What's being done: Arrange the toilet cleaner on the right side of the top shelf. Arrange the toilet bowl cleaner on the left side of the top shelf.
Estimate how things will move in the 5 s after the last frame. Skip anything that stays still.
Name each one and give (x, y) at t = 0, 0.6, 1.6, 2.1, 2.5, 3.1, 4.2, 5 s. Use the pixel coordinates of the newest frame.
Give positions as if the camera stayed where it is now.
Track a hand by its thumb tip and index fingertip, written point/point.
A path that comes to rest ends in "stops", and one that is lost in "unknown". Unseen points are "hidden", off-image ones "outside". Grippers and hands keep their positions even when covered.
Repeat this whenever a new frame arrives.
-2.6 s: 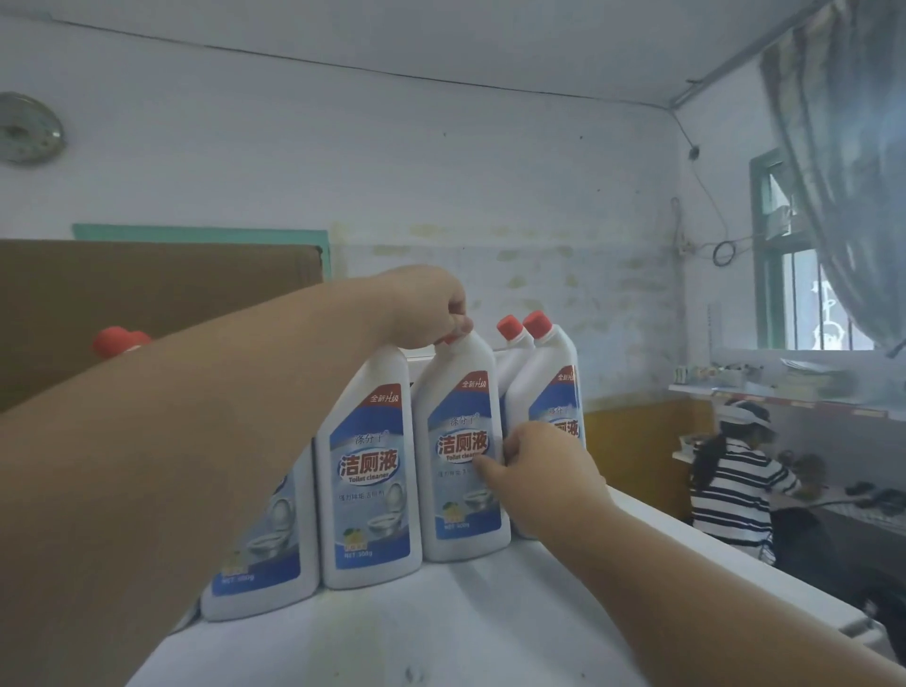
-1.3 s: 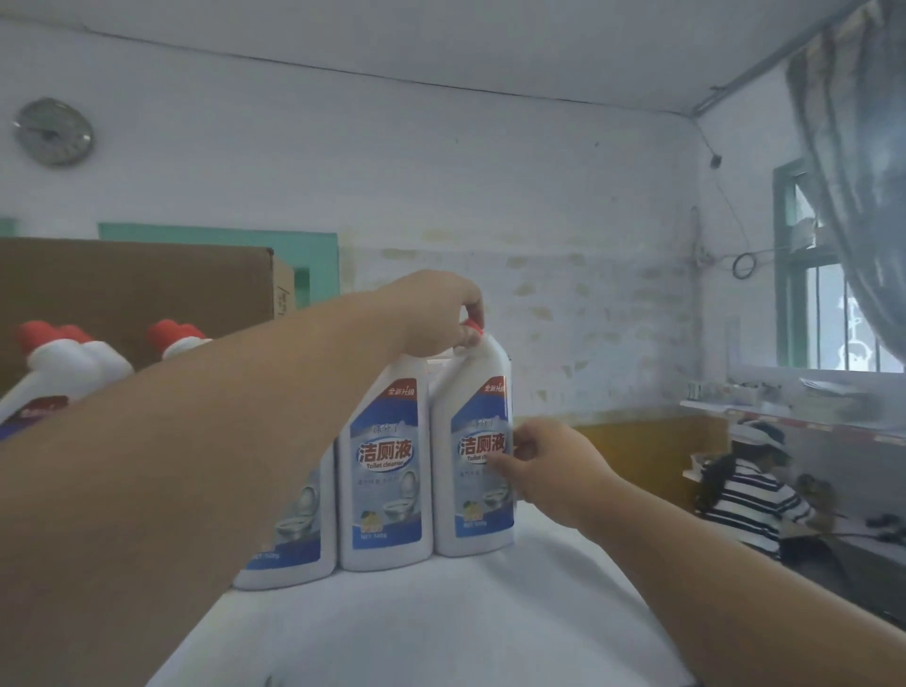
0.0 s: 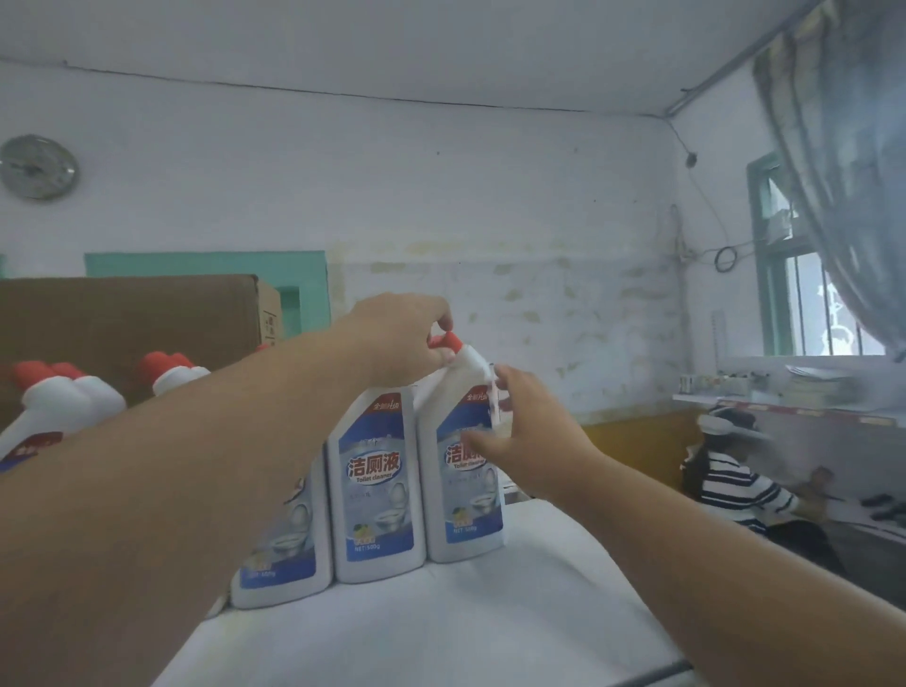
white angled-neck toilet cleaner bottle: (462, 456) (440, 491) hidden hidden hidden hidden hidden hidden
left hand: (457, 347)/(450, 328) (290, 404)/(288, 380) unknown
right hand: (460, 427)/(477, 368) (309, 391)/(336, 317) unknown

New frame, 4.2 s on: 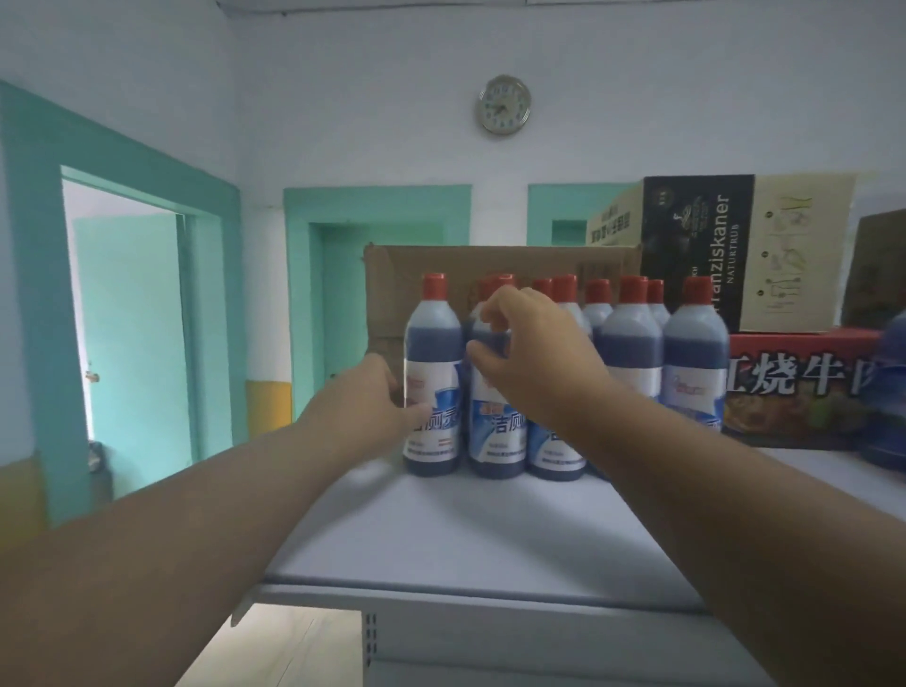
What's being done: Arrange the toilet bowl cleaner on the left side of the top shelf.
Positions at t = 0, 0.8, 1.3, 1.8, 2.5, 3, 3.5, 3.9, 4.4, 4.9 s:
blue cleaner bottle with red cap: (630, 368) (630, 368) (630, 368) (630, 368) (630, 368) (630, 368) (630, 368) (625, 389) (610, 388) (609, 387)
left hand: (430, 404)/(394, 396) (455, 435)/(422, 400) (502, 309)/(498, 262) (525, 321)/(526, 279) (559, 308)/(556, 266) (584, 328)/(589, 284) (576, 330)/(578, 286) (652, 310)/(652, 283) (631, 294)/(635, 283) (636, 296)/(631, 287)
right hand: (470, 337)/(478, 320) (494, 378)/(512, 330) (504, 407)/(525, 395) (505, 411)/(521, 408) (583, 365)/(589, 370) (559, 390)/(573, 394) (580, 378)/(579, 385) (642, 379)/(664, 387) (616, 389)/(640, 376) (641, 379)/(656, 362)

